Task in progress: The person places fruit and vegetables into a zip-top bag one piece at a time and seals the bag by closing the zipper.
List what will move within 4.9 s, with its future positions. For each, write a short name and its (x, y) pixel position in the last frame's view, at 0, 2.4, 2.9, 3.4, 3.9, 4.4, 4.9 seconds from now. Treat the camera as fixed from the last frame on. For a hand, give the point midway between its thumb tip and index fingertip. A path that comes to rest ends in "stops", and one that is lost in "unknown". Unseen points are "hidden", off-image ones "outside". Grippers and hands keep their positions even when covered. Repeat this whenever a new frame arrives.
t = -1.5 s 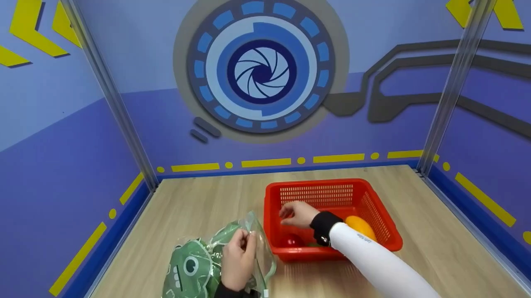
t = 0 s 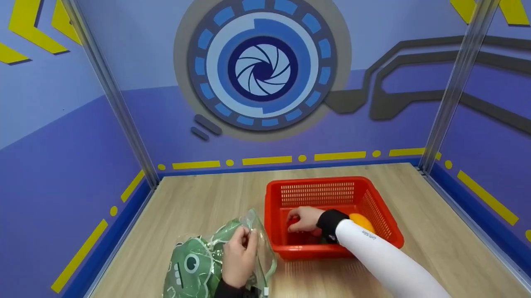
dark red apple: (295, 224) hidden hidden (215, 248) stops

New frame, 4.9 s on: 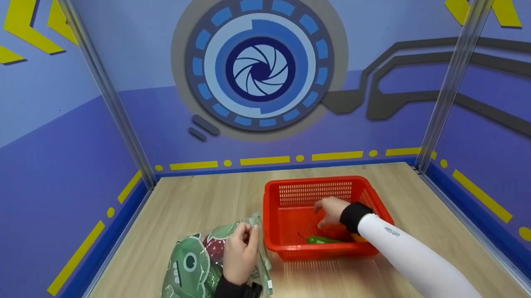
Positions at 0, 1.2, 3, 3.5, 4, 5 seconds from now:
orange-red tomato: (334, 228) (304, 204) hidden hidden (252, 280) (252, 280)
right hand: (318, 222) (298, 205) unknown

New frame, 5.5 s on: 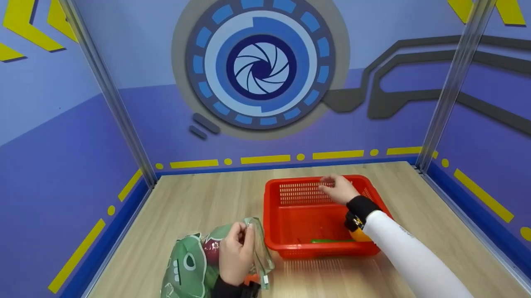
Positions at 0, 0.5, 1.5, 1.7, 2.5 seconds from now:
yellow mango: (359, 232) (359, 232) (354, 228) (352, 227) (327, 202)
right hand: (323, 187) (343, 213) (341, 228) (342, 225) (325, 187)

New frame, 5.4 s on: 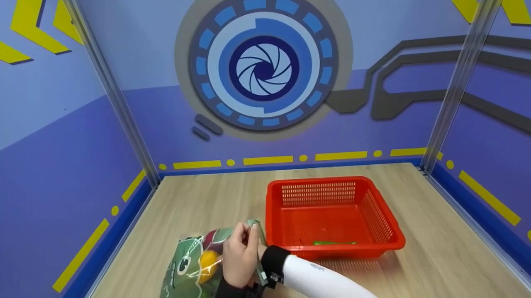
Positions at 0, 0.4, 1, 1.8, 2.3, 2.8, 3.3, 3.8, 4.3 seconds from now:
green chili pepper: (331, 243) (331, 243) (331, 243) (331, 243) (331, 243) (324, 230) (315, 215) (306, 199) (270, 226)

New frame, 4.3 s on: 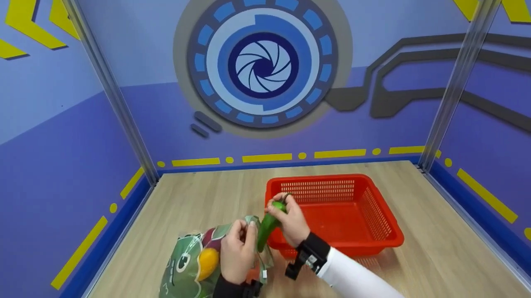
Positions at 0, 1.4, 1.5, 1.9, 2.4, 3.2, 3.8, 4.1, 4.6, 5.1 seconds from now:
zip-top bag with green dinosaur print: (211, 260) (210, 260) (211, 261) (211, 260) (209, 261) (204, 264) (217, 252) (211, 241) (210, 228) (215, 231)
green chili pepper: (269, 223) hidden hidden hidden hidden hidden (201, 237) stops
left hand: (255, 228) (256, 231) (258, 232) (259, 232) (255, 232) (229, 228) (198, 212) (174, 198) (179, 178) (180, 206)
right hand: (274, 207) (245, 248) (245, 244) (241, 241) (242, 247) (248, 249) (257, 228) (249, 205) (239, 180) (245, 186)

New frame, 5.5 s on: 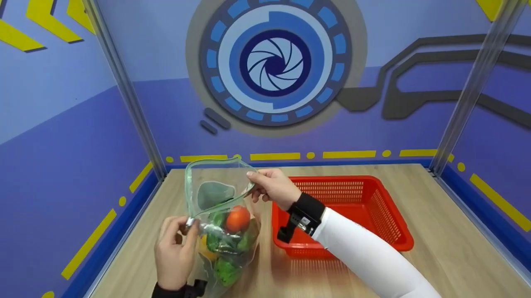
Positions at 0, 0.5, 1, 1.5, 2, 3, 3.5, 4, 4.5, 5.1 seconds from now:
left hand: (201, 225) (192, 231) (194, 232) (197, 232) (193, 238) (189, 239) stops
right hand: (253, 184) (254, 180) (191, 229) (192, 228) (201, 214) (228, 186) (242, 174) (251, 166) (254, 163) (239, 230)

